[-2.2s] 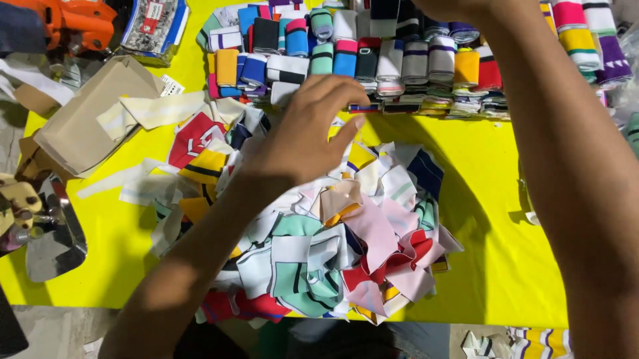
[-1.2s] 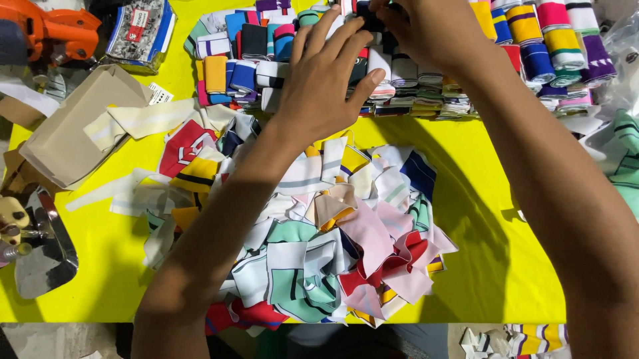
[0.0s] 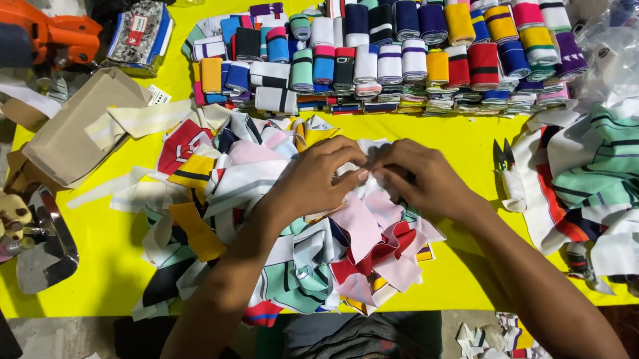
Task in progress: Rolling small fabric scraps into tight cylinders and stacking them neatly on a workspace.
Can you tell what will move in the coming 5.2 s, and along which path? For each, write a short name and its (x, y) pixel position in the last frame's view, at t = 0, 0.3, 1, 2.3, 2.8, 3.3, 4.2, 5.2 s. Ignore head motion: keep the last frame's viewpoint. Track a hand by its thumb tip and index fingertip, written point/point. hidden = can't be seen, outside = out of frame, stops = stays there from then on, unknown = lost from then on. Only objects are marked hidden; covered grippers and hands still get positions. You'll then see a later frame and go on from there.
white fabric strip with green stripe: (371, 172) (402, 163) (413, 157) (390, 163) (399, 179) (385, 158) stops
left hand: (365, 174)/(367, 162) (379, 192)/(368, 186) (427, 150)/(430, 141) (392, 183)/(361, 178) (385, 182)/(382, 176) (382, 178)/(375, 157) (368, 162)/(377, 151) (377, 167)/(376, 143)
right hand: (380, 173)/(373, 167) (431, 139)/(422, 133) (417, 175)/(402, 167) (419, 150)/(411, 143) (406, 175)/(393, 159) (389, 164)/(397, 124) (392, 164)/(386, 148) (391, 163)/(385, 151)

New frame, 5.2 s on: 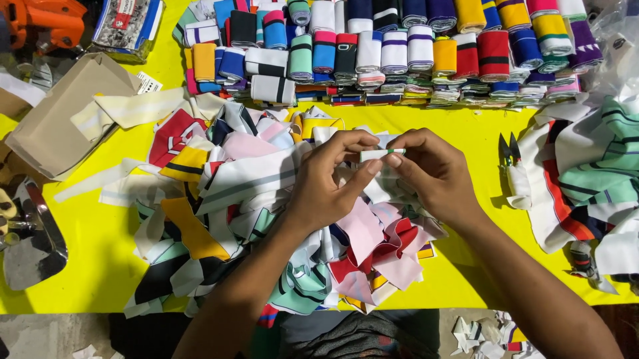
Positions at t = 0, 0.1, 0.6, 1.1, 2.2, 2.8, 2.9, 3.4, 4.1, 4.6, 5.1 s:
left hand: (378, 166)/(377, 141) (376, 163)/(377, 147) (374, 159)/(377, 152) (372, 156)/(374, 146) (369, 158)/(375, 146) (362, 159)/(376, 153) (371, 162)/(376, 152) (378, 164)/(376, 141) (374, 158)/(376, 148) (371, 158)/(375, 146) (356, 162)/(374, 157)
right hand: (392, 161)/(386, 149) (390, 161)/(386, 151) (390, 160)/(383, 151) (384, 165)/(379, 154) (394, 158)/(386, 145) (411, 155)/(392, 148) (401, 157)/(389, 149) (387, 160)/(381, 145) (386, 162)/(384, 146) (391, 158)/(387, 143) (408, 158)/(392, 150)

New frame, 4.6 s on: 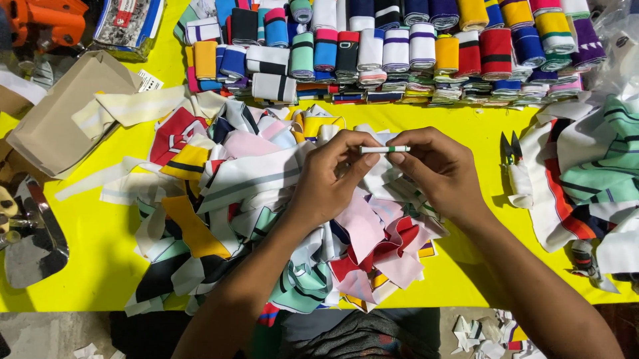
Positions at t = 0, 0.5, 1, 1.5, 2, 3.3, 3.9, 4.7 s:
left hand: (374, 157)/(378, 145) (359, 161)/(377, 155) (375, 160)/(376, 147) (371, 150)/(372, 142) (377, 153)/(378, 144) (375, 156)/(379, 147) (366, 157)/(378, 145) (375, 161)/(376, 138)
right hand: (394, 157)/(390, 142) (411, 157)/(395, 149) (391, 162)/(384, 140) (396, 156)/(387, 124) (394, 160)/(389, 149) (389, 160)/(388, 143) (402, 159)/(393, 143) (391, 160)/(387, 147)

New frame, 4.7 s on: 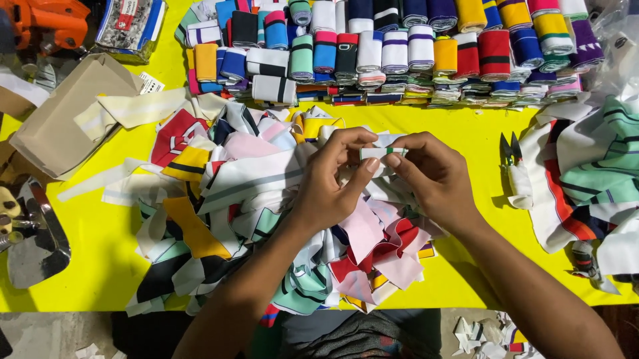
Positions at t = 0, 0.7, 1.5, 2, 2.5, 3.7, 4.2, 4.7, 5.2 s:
left hand: (374, 162)/(375, 140) (372, 155)/(373, 144) (370, 159)/(375, 145) (358, 155)/(375, 152) (373, 160)/(373, 140) (375, 161)/(375, 148) (361, 157)/(379, 148) (373, 161)/(378, 151) (377, 163)/(377, 146)
right hand: (390, 161)/(385, 148) (391, 163)/(387, 148) (390, 160)/(388, 145) (405, 161)/(394, 149) (396, 160)/(387, 149) (393, 159)/(387, 147) (398, 159)/(390, 147) (392, 163)/(383, 142) (393, 161)/(391, 145)

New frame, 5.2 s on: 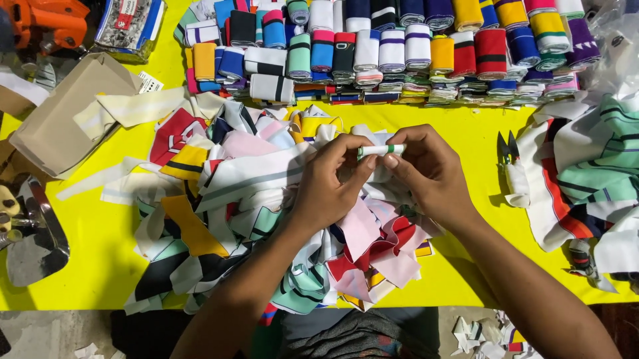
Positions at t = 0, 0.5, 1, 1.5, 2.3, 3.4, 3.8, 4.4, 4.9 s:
right hand: (389, 159)/(387, 144) (389, 157)/(385, 145) (388, 161)/(382, 147) (392, 161)/(388, 147) (388, 159)/(382, 142) (388, 163)/(385, 148) (389, 159)/(384, 142) (408, 151)/(387, 133) (390, 157)/(385, 147)

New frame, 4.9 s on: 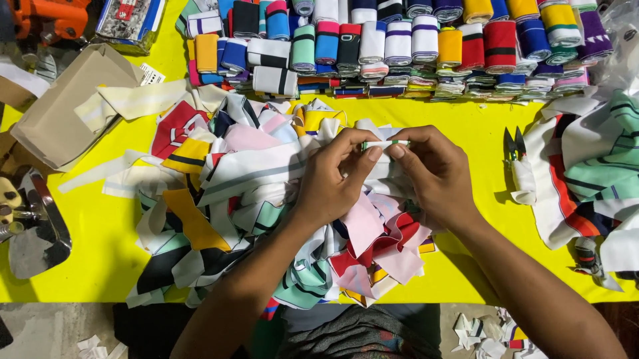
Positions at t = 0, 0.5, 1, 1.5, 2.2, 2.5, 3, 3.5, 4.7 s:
white fabric strip with green stripe: (385, 145) (384, 144) (384, 145) (387, 159) (380, 147) (382, 146) (383, 149) (379, 152) (377, 142)
left hand: (375, 153)/(378, 142) (372, 149)/(376, 139) (374, 155)/(376, 140) (361, 154)/(375, 143) (378, 153)/(378, 140) (377, 155)/(381, 139) (361, 151)/(364, 136) (365, 149)/(371, 133) (373, 156)/(374, 141)
right hand: (395, 152)/(389, 142) (393, 160)/(387, 146) (394, 158)/(389, 140) (407, 155)/(392, 142) (394, 157)/(389, 142) (392, 157)/(389, 141) (395, 157)/(393, 140) (406, 155)/(390, 142) (396, 154)/(389, 137)

